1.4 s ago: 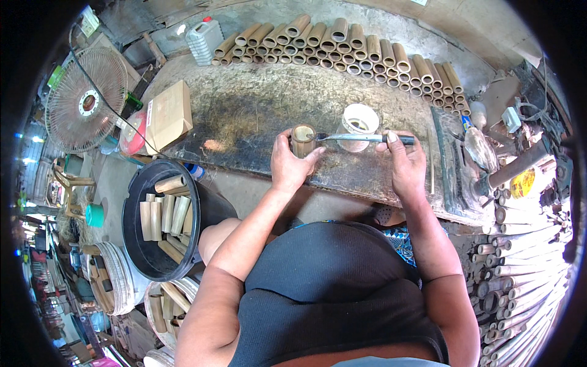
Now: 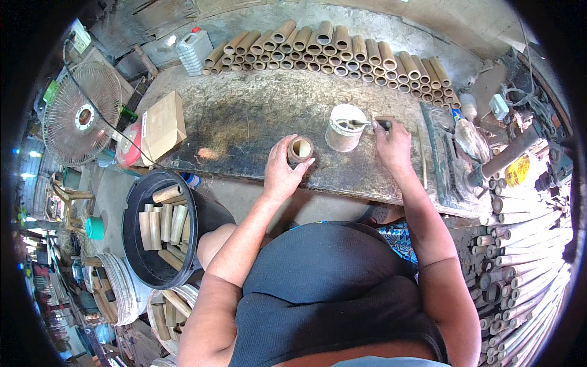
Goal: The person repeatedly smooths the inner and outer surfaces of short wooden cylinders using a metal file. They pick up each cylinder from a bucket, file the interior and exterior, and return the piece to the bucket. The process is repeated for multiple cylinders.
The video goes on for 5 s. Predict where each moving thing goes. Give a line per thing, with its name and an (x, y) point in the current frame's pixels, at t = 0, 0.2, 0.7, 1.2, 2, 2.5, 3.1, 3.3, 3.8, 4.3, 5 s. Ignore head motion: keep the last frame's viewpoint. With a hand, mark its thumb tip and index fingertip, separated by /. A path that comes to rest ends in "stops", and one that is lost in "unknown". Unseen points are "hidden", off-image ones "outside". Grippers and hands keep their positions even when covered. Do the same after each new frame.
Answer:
short bamboo cylinder: (299, 151) (302, 154) (299, 155) (300, 159) (299, 166) (303, 159) (311, 160) (310, 155) (301, 149) (306, 171) (299, 172)
metal tool with dark handle: (367, 124) (370, 127) (372, 164) (360, 179) (357, 175) (355, 175) (352, 174) (348, 172) (356, 171) (327, 183) (315, 179)
left hand: (309, 160)/(294, 137) (306, 162)/(299, 138) (312, 169)/(314, 143) (314, 172)/(317, 150) (315, 179)/(317, 154) (316, 174)/(317, 151) (322, 175)/(319, 149) (319, 172)/(320, 147) (308, 169)/(313, 143) (318, 186)/(313, 156) (311, 183)/(297, 157)
right hand: (377, 126)/(381, 121) (383, 132)/(385, 123) (389, 167)/(387, 158) (367, 184)/(369, 173) (362, 185)/(365, 171) (362, 187)/(365, 173) (360, 185)/(360, 171) (365, 189)/(354, 177) (369, 188)/(366, 175) (328, 191)/(328, 180) (317, 187)/(318, 174)

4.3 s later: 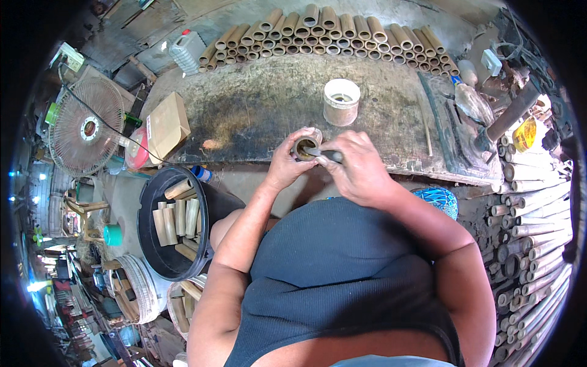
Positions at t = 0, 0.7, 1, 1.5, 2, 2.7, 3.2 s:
short bamboo cylinder: (305, 148) (299, 150) (296, 148) (292, 147) (288, 153) (286, 152) (292, 152)
metal tool with dark handle: (322, 153) (309, 150) (308, 151) (301, 153) (300, 157) (303, 156) (304, 152)
left hand: (319, 161)/(310, 132) (312, 159)/(296, 135) (314, 154)/(290, 133) (308, 152)/(288, 135) stops
right hand: (324, 161)/(322, 149) (312, 159)/(312, 146) (310, 160)/(309, 148) (302, 161)/(303, 150) (305, 165)/(300, 153) (303, 164)/(305, 155) (301, 157)/(308, 151)

